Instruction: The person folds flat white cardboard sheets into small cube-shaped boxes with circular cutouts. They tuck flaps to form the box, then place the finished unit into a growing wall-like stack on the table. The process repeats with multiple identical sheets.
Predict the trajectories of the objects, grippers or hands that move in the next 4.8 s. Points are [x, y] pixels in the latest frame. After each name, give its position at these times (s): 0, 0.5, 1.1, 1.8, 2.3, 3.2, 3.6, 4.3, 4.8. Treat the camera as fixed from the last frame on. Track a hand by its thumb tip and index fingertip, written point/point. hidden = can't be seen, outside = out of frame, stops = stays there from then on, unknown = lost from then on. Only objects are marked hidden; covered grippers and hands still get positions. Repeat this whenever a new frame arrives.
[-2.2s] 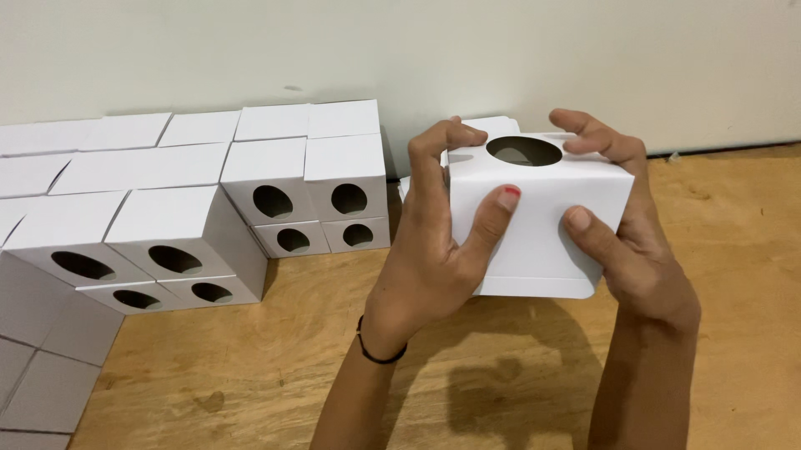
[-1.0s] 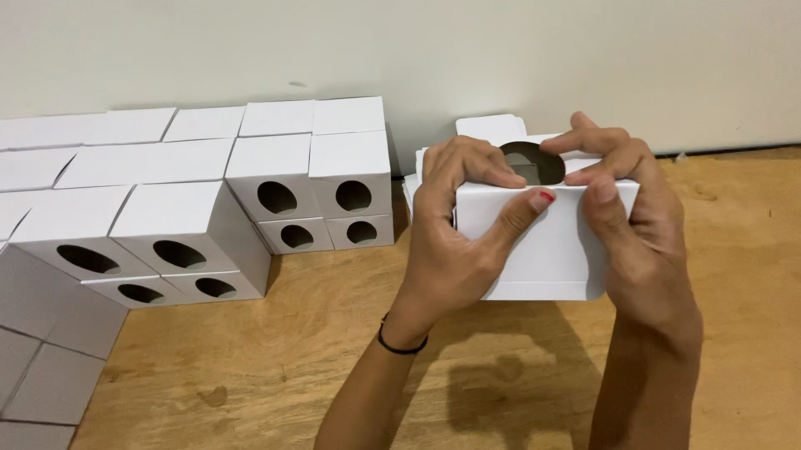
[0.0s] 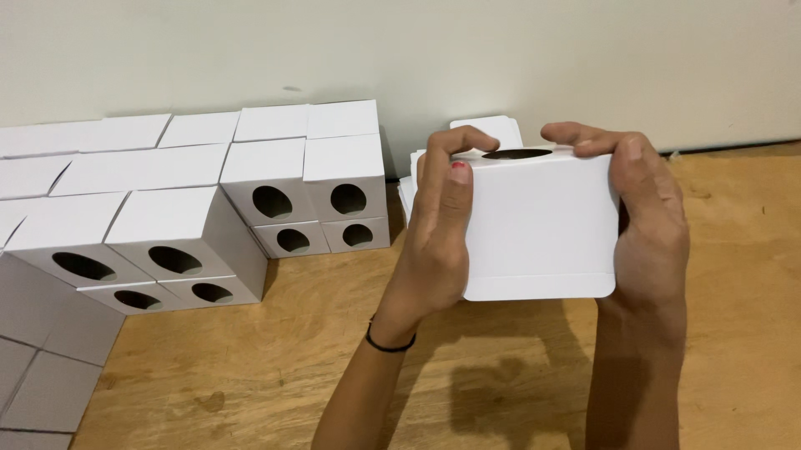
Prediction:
white cardboard box with oval cutout: [541, 220] [490, 198] [512, 188] [524, 220] [524, 220] [484, 194] [490, 192] [442, 204] [289, 273]
left hand: [459, 169]/[494, 157] [408, 144]/[444, 168] [493, 194]/[483, 146] [509, 205]/[487, 131] [509, 201]/[498, 138] [428, 143]/[410, 126] [432, 180]/[429, 105] [362, 156]/[383, 142] [254, 290]/[252, 254]
right hand: [627, 147]/[583, 170] [505, 276]/[513, 231] [526, 204]/[545, 188] [548, 180]/[551, 165] [541, 195]/[540, 188] [529, 222]/[556, 129] [570, 191]/[600, 115] [497, 218]/[501, 136] [331, 286]/[334, 223]

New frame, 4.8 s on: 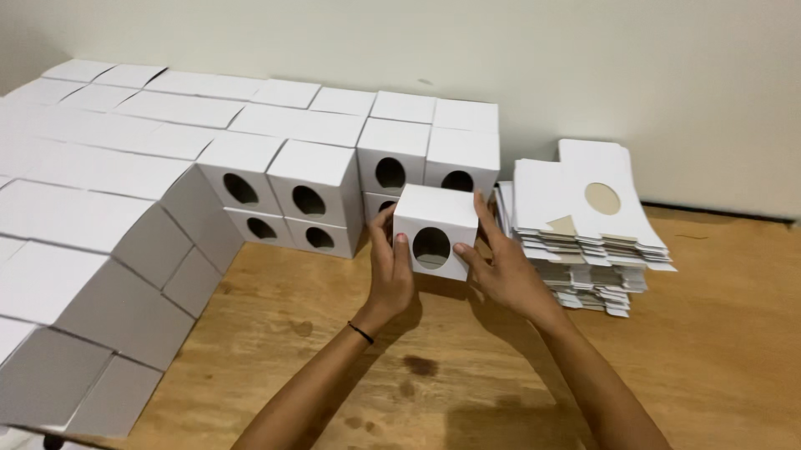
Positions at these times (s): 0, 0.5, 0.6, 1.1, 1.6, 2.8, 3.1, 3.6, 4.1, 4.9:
white cardboard box with oval cutout: [437, 233] [414, 229] [411, 229] [399, 230] [416, 231] stops
white cardboard box blank with oval cutout: [581, 200] [581, 200] [581, 200] [581, 200] [581, 200] [532, 205] [500, 282] [515, 333] [537, 349] [525, 359]
left hand: [398, 240]/[398, 211] [388, 257]/[376, 255] [382, 258]/[374, 258] [374, 272]/[371, 253] [422, 283]/[431, 291] [391, 298]/[440, 258] [447, 305]/[460, 285] [508, 420]/[504, 334] [514, 420]/[474, 300] [469, 318]/[493, 331]
right hand: [460, 256]/[475, 202] [441, 266]/[447, 248] [439, 270]/[444, 253] [430, 278]/[432, 253] [498, 240]/[496, 229] [626, 219]/[599, 228] [528, 333]/[554, 316] [493, 418]/[509, 325] outside/[517, 344] [560, 331]/[559, 369]

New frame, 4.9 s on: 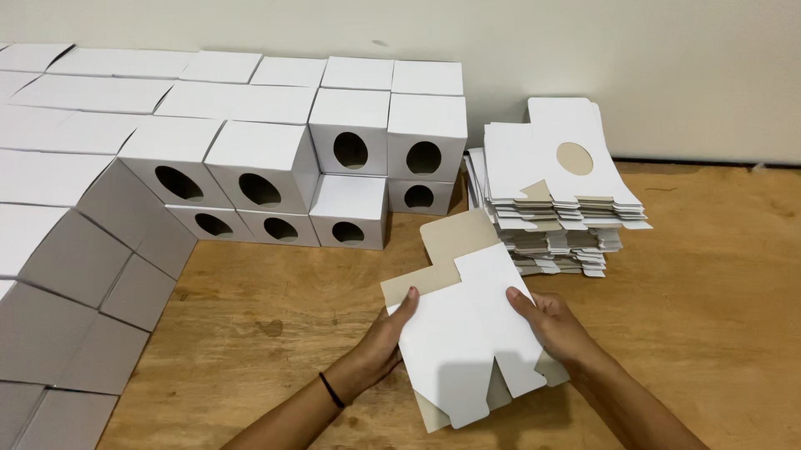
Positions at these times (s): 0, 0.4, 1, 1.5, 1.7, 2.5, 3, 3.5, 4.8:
white cardboard box blank with oval cutout: [469, 331] [468, 329] [461, 321] [468, 333] [449, 322] [460, 306] [483, 297] [462, 298] [447, 303]
left hand: [417, 295]/[444, 305] [413, 295]/[440, 315] [427, 331]/[441, 296] [455, 343]/[452, 312] [416, 296]/[450, 301] [450, 379]/[417, 292] [470, 389]/[447, 320] [462, 365]/[453, 331] [431, 350]/[444, 357]
right hand: [510, 295]/[511, 332] [510, 297]/[493, 309] [509, 403]/[486, 282] [487, 372]/[488, 305] [500, 385]/[480, 308] [486, 373]/[496, 283] [508, 330]/[531, 271] [500, 349]/[472, 337] [487, 354]/[482, 353]

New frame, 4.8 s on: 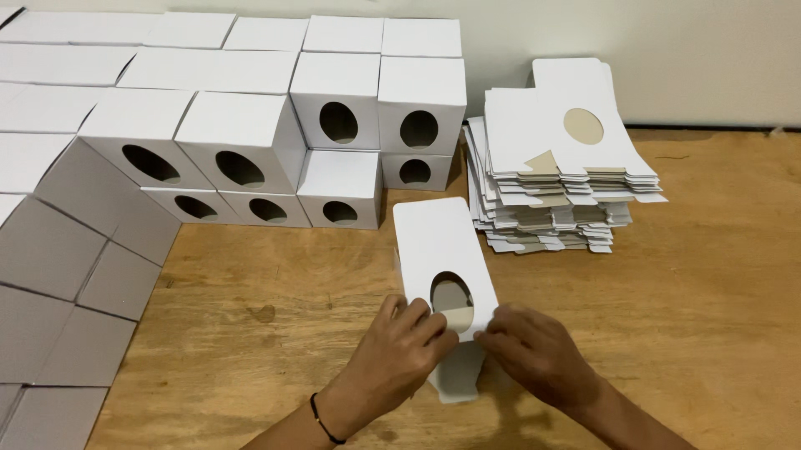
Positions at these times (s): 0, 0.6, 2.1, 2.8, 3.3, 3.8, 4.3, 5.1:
white cardboard box blank with oval cutout: [446, 288] [448, 283] [429, 270] stops
left hand: [429, 339]/[443, 346] [421, 331]/[418, 342] [429, 323]/[443, 309] [430, 363]/[438, 302] [429, 331]/[435, 319] [436, 327]/[440, 317] [435, 333]/[437, 323] [441, 329]/[438, 312]
right hand: [489, 343]/[483, 342] [499, 333]/[508, 343] [460, 376]/[466, 273] [475, 349]/[470, 340] [451, 335]/[485, 304] [455, 328]/[476, 295] [463, 340]/[481, 262] [472, 326]/[464, 279]

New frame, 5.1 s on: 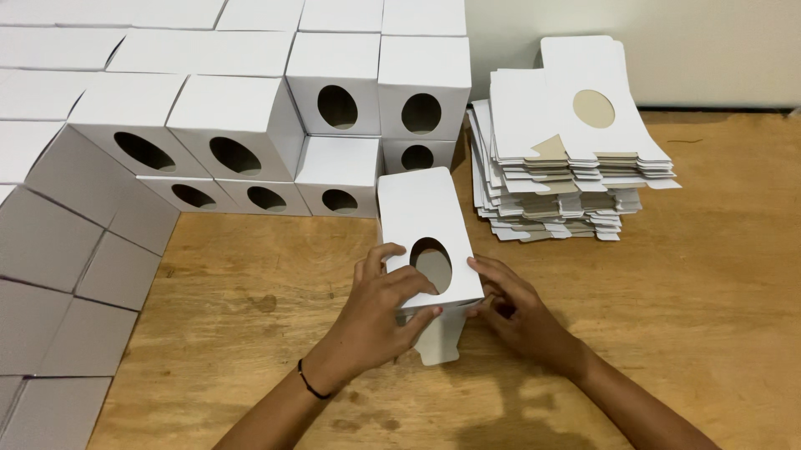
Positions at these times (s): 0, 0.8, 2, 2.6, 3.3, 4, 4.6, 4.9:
white cardboard box blank with oval cutout: [431, 259] [437, 259] [450, 260] [483, 297] [458, 309] [455, 290] [460, 290] [486, 304]
left hand: [443, 320]/[440, 302] [446, 313]/[454, 306] [423, 286]/[425, 279] [451, 320]/[438, 309] [445, 344]/[448, 301] [448, 316]/[458, 320] [476, 319]/[469, 325] [491, 229]/[428, 275]
right hand: [475, 316]/[467, 269] [479, 302]/[458, 286] [532, 363]/[540, 254] [517, 374]/[505, 282] [500, 370]/[486, 289] [479, 322]/[478, 270] [483, 323]/[495, 283] [521, 301]/[513, 265]

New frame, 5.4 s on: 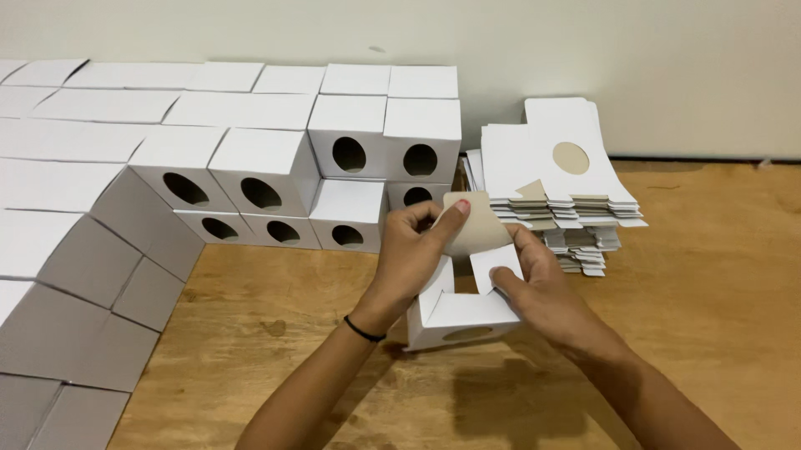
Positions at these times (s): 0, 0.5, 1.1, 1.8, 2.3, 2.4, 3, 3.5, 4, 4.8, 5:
white cardboard box blank with oval cutout: [466, 288] [458, 236] [457, 247] [488, 212] [511, 215] [511, 216] [507, 191] [505, 194] [502, 221] [497, 220] [497, 212]
left hand: [465, 214]/[460, 238] [453, 165]/[447, 193] [433, 157]/[429, 179] [478, 268]/[443, 121] [498, 270]/[495, 199] [496, 270]/[494, 201] [477, 241]/[455, 137] [459, 169]/[433, 127] [458, 184]/[450, 192] [445, 183]/[423, 230] [463, 205]/[419, 261]
right hand: [493, 289]/[478, 247] [484, 226]/[468, 185] [493, 204]/[477, 164] [517, 238]/[528, 169] [524, 274]/[499, 192] [523, 279]/[504, 214] [527, 227]/[569, 132] [551, 173]/[573, 123] [557, 202]/[558, 256] [541, 201]/[571, 261] [560, 183]/[595, 239]

